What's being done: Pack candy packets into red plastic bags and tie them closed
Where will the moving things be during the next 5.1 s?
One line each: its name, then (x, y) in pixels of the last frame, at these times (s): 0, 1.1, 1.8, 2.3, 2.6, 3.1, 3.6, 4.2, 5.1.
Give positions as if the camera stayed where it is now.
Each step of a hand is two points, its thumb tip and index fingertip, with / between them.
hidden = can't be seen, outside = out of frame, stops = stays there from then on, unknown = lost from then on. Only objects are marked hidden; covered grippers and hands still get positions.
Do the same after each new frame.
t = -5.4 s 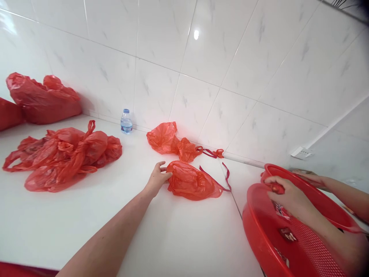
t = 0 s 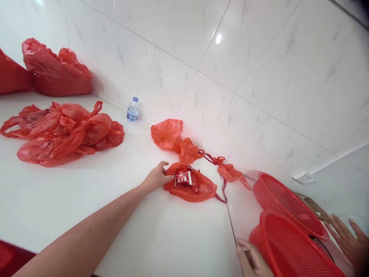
red plastic bag: (190, 184) (202, 172) (194, 189) (200, 170) (190, 174) (190, 179) (195, 185) stops
left hand: (173, 176)/(169, 166) (193, 119)/(189, 107) (173, 171)/(165, 151) (184, 144)/(186, 147) (181, 157)/(184, 160) (187, 163)/(188, 170) (194, 180)/(196, 166) (188, 173)/(189, 174) (191, 178)/(191, 179)

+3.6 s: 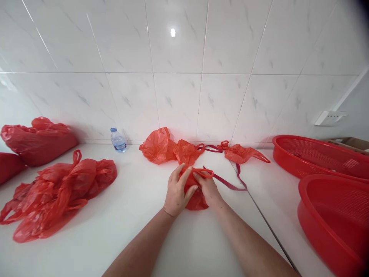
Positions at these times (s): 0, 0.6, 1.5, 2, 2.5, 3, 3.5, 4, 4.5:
red plastic bag: (197, 191) (195, 192) (196, 189) (196, 186) (192, 182) (191, 186) (97, 188) (92, 206) (92, 206)
left hand: (194, 185)/(190, 169) (186, 180)/(189, 180) (191, 183)/(192, 185) (182, 178)/(184, 179) (164, 171)/(165, 171) (187, 187)/(190, 178) (111, 179)/(101, 172) (138, 183)/(133, 178) (176, 185)/(176, 175)
right hand: (195, 172)/(194, 176) (200, 174)/(195, 176) (203, 178)/(195, 170) (206, 168)/(206, 164) (215, 171)/(216, 169) (201, 177)/(201, 176) (201, 178)/(201, 177) (212, 174)/(212, 171) (184, 172)/(186, 161)

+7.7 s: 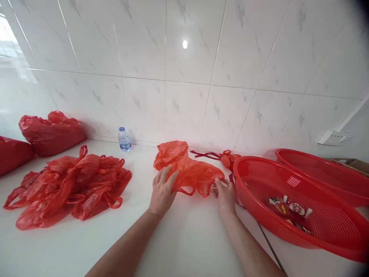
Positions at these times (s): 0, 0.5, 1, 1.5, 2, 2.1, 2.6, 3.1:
red plastic bag: (196, 176) (199, 179) (195, 190) (194, 199) (194, 198) (195, 199) (188, 191) (189, 191)
red plastic colander basket: (300, 205) (300, 205) (300, 205) (300, 205) (300, 205) (300, 205) (300, 205) (289, 205)
left hand: (173, 186)/(179, 176) (179, 183)/(178, 188) (176, 185)/(173, 177) (181, 202)/(179, 180) (182, 194)/(183, 187) (188, 201)/(189, 193) (197, 215)/(193, 217) (188, 196)/(180, 201)
right hand: (217, 178)/(220, 179) (199, 187)/(196, 184) (201, 194)/(206, 197) (201, 201)/(199, 189) (209, 185)/(209, 188) (205, 188)/(209, 186) (208, 186)/(206, 177) (280, 239)/(278, 221)

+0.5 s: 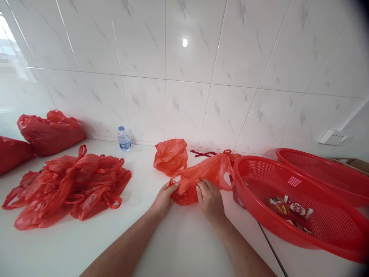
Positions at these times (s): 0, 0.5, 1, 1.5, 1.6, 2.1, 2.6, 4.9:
red plastic bag: (199, 178) (195, 189) (193, 199) (194, 198) (194, 198) (188, 191) (190, 190) (192, 191)
red, white and yellow candy packets: (290, 209) (290, 209) (290, 209) (290, 209) (290, 209) (290, 209) (290, 209) (308, 248)
red plastic colander basket: (300, 205) (300, 205) (300, 205) (300, 205) (300, 205) (300, 205) (290, 205) (307, 234)
left hand: (179, 183)/(178, 187) (175, 184)/(173, 177) (180, 202)/(179, 180) (182, 194)/(183, 187) (188, 201)/(189, 192) (197, 215)/(193, 217) (187, 195)/(180, 201) (163, 185)/(163, 177)
right hand: (199, 187)/(196, 183) (201, 194)/(206, 196) (201, 201)/(199, 189) (209, 185)/(209, 187) (205, 188)/(209, 185) (208, 186)/(205, 177) (280, 239)/(278, 221) (306, 244)/(307, 247)

